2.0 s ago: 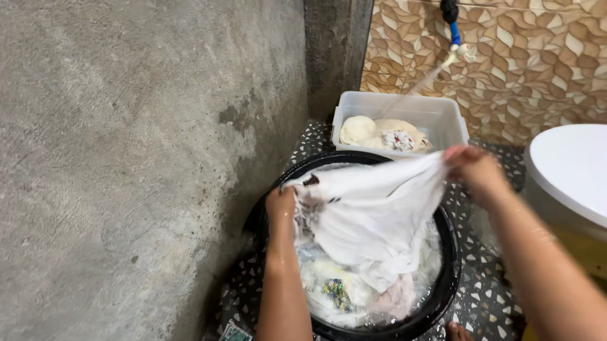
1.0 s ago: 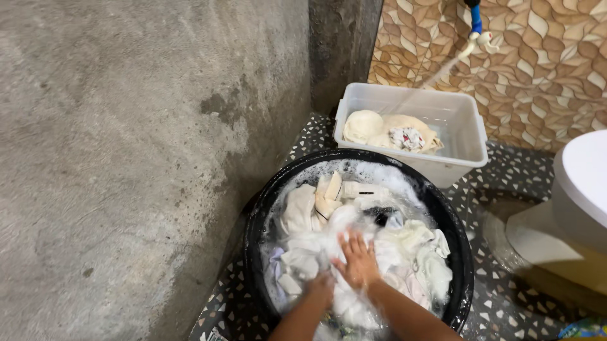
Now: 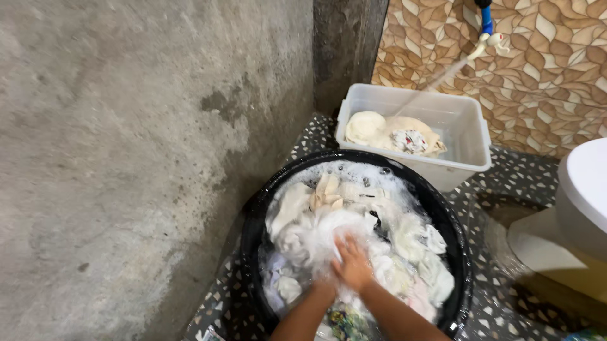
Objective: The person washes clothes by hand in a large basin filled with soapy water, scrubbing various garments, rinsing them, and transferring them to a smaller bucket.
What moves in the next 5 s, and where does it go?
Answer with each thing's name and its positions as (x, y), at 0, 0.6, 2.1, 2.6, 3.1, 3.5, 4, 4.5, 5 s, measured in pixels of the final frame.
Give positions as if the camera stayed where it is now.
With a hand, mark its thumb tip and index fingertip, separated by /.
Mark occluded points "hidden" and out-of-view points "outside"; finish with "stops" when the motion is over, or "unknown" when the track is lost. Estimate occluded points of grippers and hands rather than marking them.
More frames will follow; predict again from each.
white garment with dark print: (332, 241) (342, 229) (342, 257) (348, 262) (419, 124) (391, 135) stops
small peach-cream cloth: (327, 192) (327, 192) (327, 192) (327, 192) (327, 192) (321, 222) (332, 220) (359, 216) (330, 256)
left hand: (355, 285)/(336, 260) (349, 262)/(316, 227) (320, 230)/(331, 223) (329, 240)/(338, 238) (313, 242)/(290, 221) (298, 255)/(284, 229) (335, 286)/(325, 259) (337, 238)/(339, 231) (311, 238)/(318, 228)
right hand: (341, 263)/(342, 250) (365, 186)/(359, 187) (366, 226)/(355, 220) (353, 231)/(346, 231) (415, 163)/(396, 160) (332, 257)/(335, 252) (345, 291)/(350, 292) (436, 179)/(414, 173) (356, 240)/(342, 238)

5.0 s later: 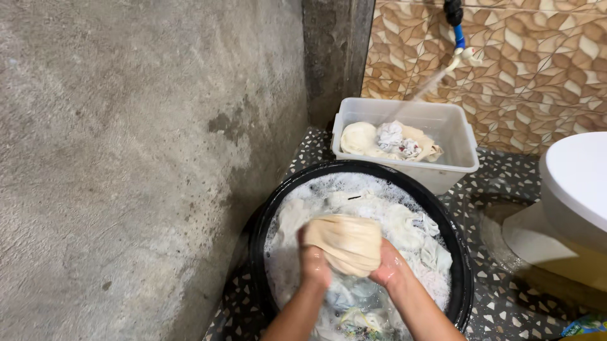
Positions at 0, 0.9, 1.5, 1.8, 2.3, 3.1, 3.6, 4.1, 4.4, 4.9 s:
small peach-cream cloth: (344, 242) (353, 254) (345, 225) (346, 218) (376, 164) (386, 142) stops
large beige garment: hidden hidden hidden hidden hidden (311, 224) (325, 247) (334, 246) (361, 227) (383, 230)
left hand: (320, 231)/(325, 222) (329, 240)/(339, 235) (311, 223)/(320, 215) (319, 216)/(319, 199) (318, 219)/(300, 201) (320, 248)/(301, 234) (338, 313)/(333, 309) (329, 268)/(331, 281) (332, 252)/(328, 263) (295, 213)/(305, 221)
right hand: (362, 232)/(348, 230) (358, 236)/(358, 230) (378, 203)/(360, 213) (375, 209)/(365, 214) (413, 145)/(395, 148) (363, 214)/(372, 199) (355, 286)/(357, 280) (367, 254)/(371, 262) (398, 183)/(394, 197) (465, 164)/(471, 180)

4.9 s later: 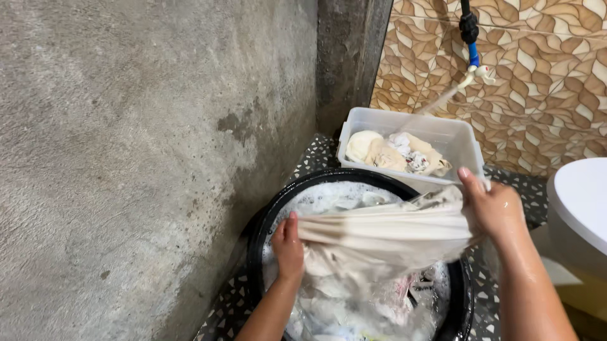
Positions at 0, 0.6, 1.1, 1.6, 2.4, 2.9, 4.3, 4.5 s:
large beige garment: (384, 239) (344, 261) (338, 264) (346, 254) (371, 242) (355, 259) (367, 241) (338, 255)
left hand: (297, 218)/(306, 228) (351, 274)/(345, 261) (329, 288)/(326, 288) (333, 256)/(338, 253) (257, 199)/(270, 202) (365, 280)/(355, 250) (299, 191)/(296, 191) (335, 238)/(332, 254)
right hand: (467, 176)/(474, 191) (354, 297)/(366, 288) (347, 323)/(356, 317) (358, 264)/(361, 273) (504, 192)/(481, 212) (410, 271)/(410, 257) (422, 203)/(419, 210) (371, 264)/(359, 261)

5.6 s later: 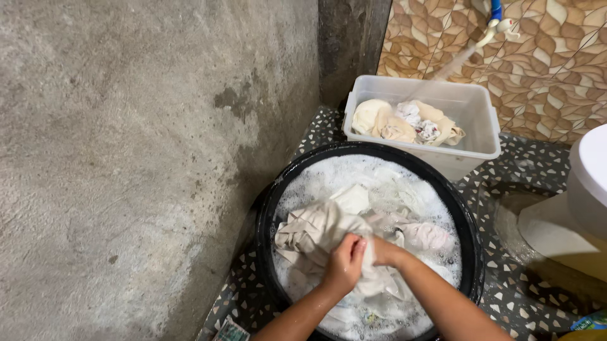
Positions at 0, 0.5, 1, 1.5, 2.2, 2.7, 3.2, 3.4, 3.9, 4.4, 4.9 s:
large beige garment: (337, 239) (370, 235) (361, 238) (368, 224) (364, 231) (350, 221) (344, 218) (334, 229) (322, 232) (336, 239) (404, 264)
left hand: (369, 247)/(366, 248) (334, 240)/(321, 217) (325, 256)/(325, 234) (337, 211)/(340, 207) (312, 241)/(311, 234) (305, 220)/(307, 214) (323, 233)/(323, 233) (284, 218)/(293, 219) (303, 225)/(305, 246) (318, 232)/(318, 245) (296, 217)/(309, 225)
right hand: (361, 260)/(360, 254) (409, 237)/(408, 236) (430, 238)/(433, 240) (425, 172)/(427, 165) (421, 219)/(411, 224) (374, 226)/(375, 224) (327, 259)/(323, 246) (374, 223)/(368, 221) (365, 247)/(371, 234) (378, 252)/(376, 252) (538, 183)/(523, 169)

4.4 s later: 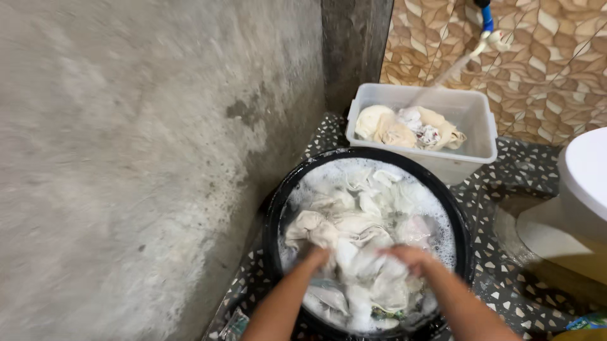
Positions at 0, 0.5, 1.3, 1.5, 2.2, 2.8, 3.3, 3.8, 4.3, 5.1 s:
large beige garment: (341, 237) (398, 254) (387, 244) (385, 237) (436, 160) (415, 240) (421, 241) (426, 270) (434, 236) (438, 138)
left hand: (326, 230)/(326, 243) (304, 212)/(316, 220) (350, 227)/(321, 216) (352, 233)/(318, 214) (362, 198)/(331, 180) (393, 214)/(409, 205) (367, 224)/(378, 224) (394, 253)/(392, 256) (389, 229)/(368, 215) (341, 240)/(331, 221)
right hand: (380, 249)/(379, 249) (514, 182)/(502, 171) (351, 282)/(353, 270) (357, 272)/(363, 270) outside/(575, 88) (434, 215)/(398, 228) (475, 205)/(451, 201) (429, 232)/(421, 236) (456, 201)/(439, 204) (357, 237)/(364, 235)

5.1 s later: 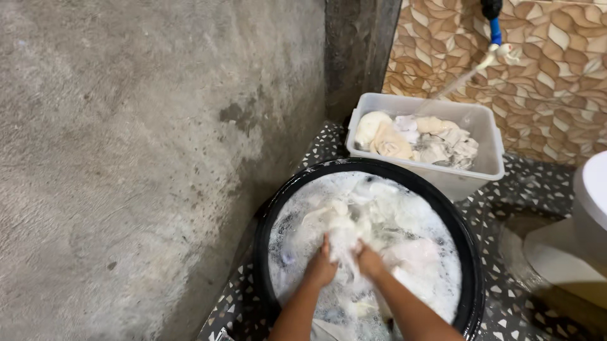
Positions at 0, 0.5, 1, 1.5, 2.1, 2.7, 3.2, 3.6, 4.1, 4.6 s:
off-white garment: (341, 237) (330, 256) (392, 223) (368, 240) (356, 257) (371, 231) (376, 251) (369, 262) (360, 271) (375, 227)
left hand: (335, 255)/(323, 233) (324, 258)/(320, 267) (303, 211)/(312, 228) (319, 261)/(313, 247) (327, 262)/(327, 260) (310, 201)/(312, 213) (348, 255)/(339, 249) (353, 306)/(341, 286) (353, 268)/(353, 268) (302, 216)/(300, 203)
right hand: (352, 250)/(360, 247) (343, 239)/(347, 259) (473, 174)/(468, 185) (345, 252)/(358, 228) (354, 255)/(363, 264) (452, 188)/(447, 196) (382, 244)/(386, 246) (354, 274)/(359, 277) (365, 230)/(364, 234) (455, 219)/(467, 217)

